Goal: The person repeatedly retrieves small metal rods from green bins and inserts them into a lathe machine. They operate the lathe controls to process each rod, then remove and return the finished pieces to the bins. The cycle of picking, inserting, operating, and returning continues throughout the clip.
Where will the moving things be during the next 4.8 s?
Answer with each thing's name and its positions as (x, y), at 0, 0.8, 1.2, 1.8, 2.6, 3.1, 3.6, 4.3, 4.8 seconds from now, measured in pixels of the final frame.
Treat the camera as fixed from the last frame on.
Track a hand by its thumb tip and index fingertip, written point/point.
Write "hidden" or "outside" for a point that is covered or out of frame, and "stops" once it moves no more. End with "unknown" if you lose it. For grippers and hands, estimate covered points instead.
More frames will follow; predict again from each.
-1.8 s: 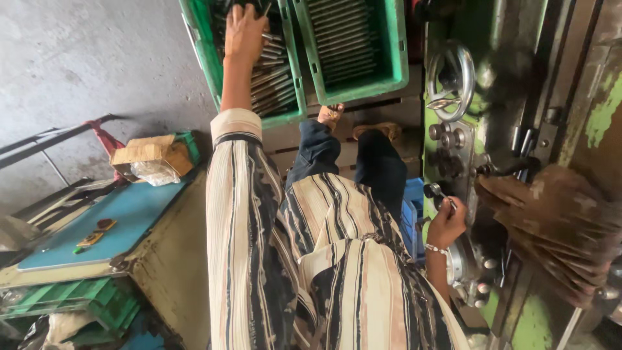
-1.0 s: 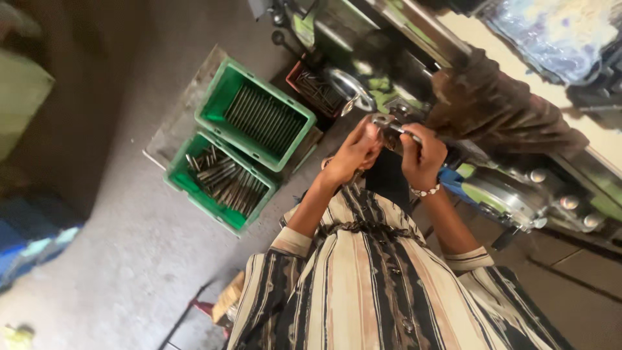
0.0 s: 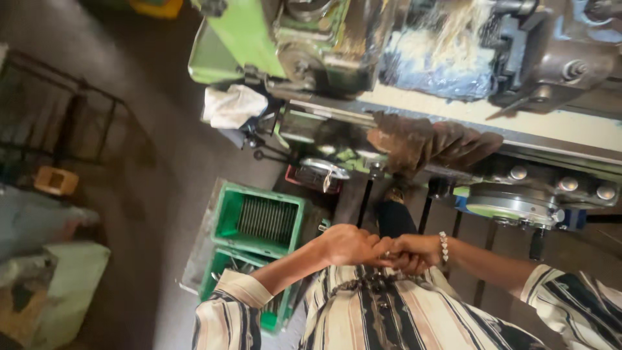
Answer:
metal drive dog clamp: (388, 255) (364, 187) (394, 163) (445, 108) (437, 30) (438, 23) (438, 17) (430, 21) (432, 16)
metal drive dog clamp: hidden hidden hidden hidden (430, 9) (430, 9) (424, 37) (416, 42) (415, 39)
small steel rod: hidden (364, 230) (381, 201) (439, 134) (464, 47) (466, 26) (465, 21) (459, 24) (462, 19)
small steel rod: hidden hidden hidden hidden (460, 11) (458, 15) (456, 40) (447, 43) (449, 41)
left hand: (388, 264)/(389, 242) (366, 188)/(361, 197) (395, 168)/(385, 179) (451, 127)/(444, 134) (462, 15)/(454, 18) outside/(459, 0) (446, 6)/(438, 9) (438, 11)/(430, 16) (436, 8)/(432, 9)
right hand: (391, 255)/(392, 264) (381, 193)/(383, 185) (410, 184)/(410, 167) (470, 123)/(482, 122) outside outside outside stops

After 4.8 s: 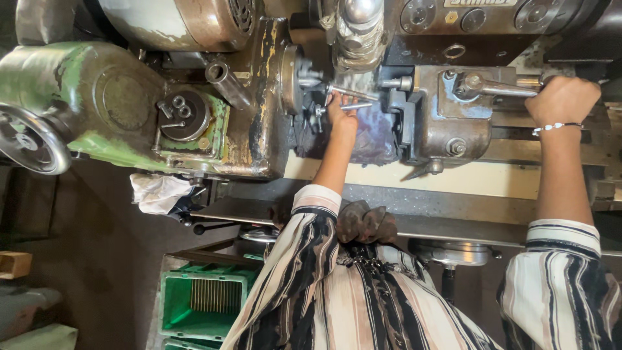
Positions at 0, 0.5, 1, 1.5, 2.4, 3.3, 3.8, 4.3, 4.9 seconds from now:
metal drive dog clamp: (319, 112) (316, 107) (316, 108) (293, 167) (268, 273) (276, 272) (415, 261) (402, 281) (353, 268)
small steel rod: (352, 107) (349, 98) (350, 99) (299, 167) (263, 273) (272, 284) hidden hidden hidden
left hand: (332, 80)/(329, 79) (326, 74)/(326, 75) (327, 77)/(328, 77) (306, 172)/(303, 169) (274, 263)/(272, 267) (271, 282)/(278, 280) unknown
right hand: (535, 95)/(551, 98) (534, 94)/(552, 96) (536, 101)/(565, 86) (440, 220)/(447, 214) (291, 251)/(291, 260) (280, 268)/(284, 264) (422, 250)/(425, 247) (407, 265)/(410, 262) (358, 256)/(361, 252)

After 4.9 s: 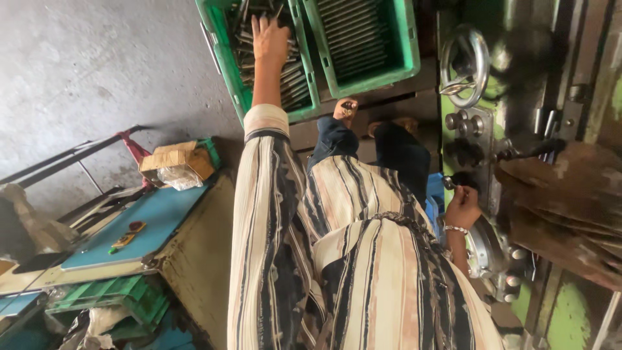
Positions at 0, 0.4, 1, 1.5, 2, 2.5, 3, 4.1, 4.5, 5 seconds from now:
metal drive dog clamp: (452, 185) (443, 153) (493, 146) (495, 183) (430, 206) (445, 136) (473, 141) outside outside outside
small steel rod: (278, 14) (374, 65) (478, 139) (497, 185) (450, 155) (418, 135) (420, 147) (575, 206) (616, 217) outside
left hand: (289, 32)/(290, 27) (379, 64)/(380, 58) (488, 141)/(486, 147) (498, 201)/(513, 176) (443, 218)/(462, 210) (440, 113)/(410, 136) (474, 138)/(454, 139) outside/(602, 211) outside outside
right hand: (461, 183)/(464, 184) (455, 153)/(457, 155) (488, 170)/(498, 170) (501, 200)/(481, 193) (432, 185)/(413, 195) (457, 160)/(465, 158) (464, 165)/(473, 165) outside outside outside

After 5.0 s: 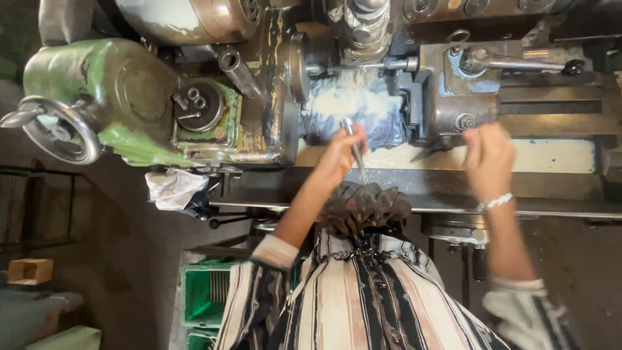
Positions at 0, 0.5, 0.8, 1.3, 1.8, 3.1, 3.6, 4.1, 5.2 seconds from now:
metal drive dog clamp: (330, 70) (330, 70) (331, 70) (330, 98) (329, 99) (321, 94) (323, 99) (323, 95) (324, 94)
metal drive dog clamp: (347, 124) (345, 103) (343, 91) (341, 73) (346, 72) (335, 67) stops
small steel rod: (357, 67) (357, 67) (359, 69) (362, 90) (361, 92) (351, 82) (354, 85) (355, 84) (353, 79)
small steel rod: (357, 156) (383, 79) (374, 74) (364, 79) (366, 80) (359, 72) (361, 68) (362, 71) (362, 66)
tailstock lever with black knob: (525, 65) (518, 55) (512, 74) (516, 63) (517, 62) (521, 60) (521, 60) (521, 59) (521, 72)
left hand: (362, 132)/(361, 130) (366, 57)/(365, 56) (361, 48)/(361, 51) (345, 67)/(344, 67) (348, 68)/(346, 66) (336, 59)/(335, 61) (335, 61)/(339, 62) (336, 58)/(337, 60) (333, 54)/(337, 57)
right hand: (469, 131)/(473, 142) (541, 55)/(561, 52) (541, 82)/(554, 87) (546, 65)/(561, 67) (549, 68)/(562, 69) (551, 67)/(566, 67) (548, 67)/(568, 67) (545, 68)/(568, 68) (538, 79)/(554, 81)

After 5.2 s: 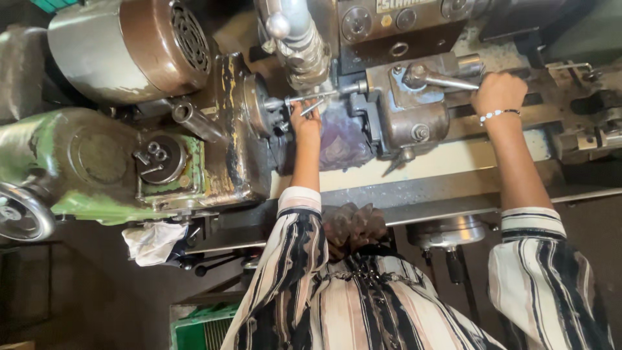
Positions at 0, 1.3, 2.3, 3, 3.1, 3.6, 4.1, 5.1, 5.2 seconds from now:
metal drive dog clamp: (286, 126) (232, 282) (264, 339) (290, 344) (291, 336) (268, 329) (379, 245) (373, 268) (372, 271)
metal drive dog clamp: (288, 102) (277, 112) hidden hidden hidden hidden hidden hidden hidden
small steel rod: (310, 109) (253, 280) outside outside outside (293, 346) (250, 331) hidden hidden
small steel rod: (314, 96) (301, 106) hidden hidden hidden hidden hidden hidden hidden
tailstock lever with black knob: (452, 83) (444, 73) stops
left hand: (287, 89)/(292, 91) (240, 272)/(226, 271) (262, 332)/(256, 349) (275, 347)/outside (273, 345)/outside (261, 322)/(278, 319) (246, 334)/(241, 325) outside unknown
right hand: (475, 84)/(489, 83) (365, 244)/(368, 244) (277, 306)/(278, 316) (289, 313)/(299, 318) (290, 307)/(302, 311) (270, 330)/(269, 323) (375, 246)/(379, 241) (373, 267)/(374, 261) (371, 270)/(372, 265)

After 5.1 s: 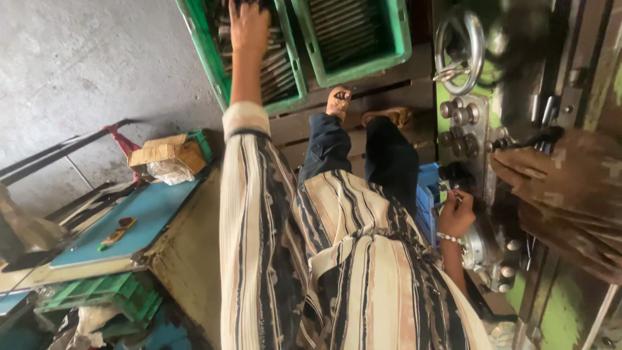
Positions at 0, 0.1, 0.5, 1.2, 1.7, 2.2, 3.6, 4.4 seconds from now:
metal drive dog clamp: (448, 189) (445, 188) (438, 174) (503, 142) (499, 167) (420, 226) (456, 137) (548, 189)
small steel rod: hidden hidden (256, 27) (480, 113) (499, 165) hidden (401, 164) (502, 204)
right hand: (451, 190)/(455, 190) (448, 188)/(452, 188) (442, 173)/(446, 174) (503, 156)/(508, 155) (500, 196)/(496, 189) (415, 206)/(403, 215) (469, 164)/(483, 160) (521, 218)/(542, 215)

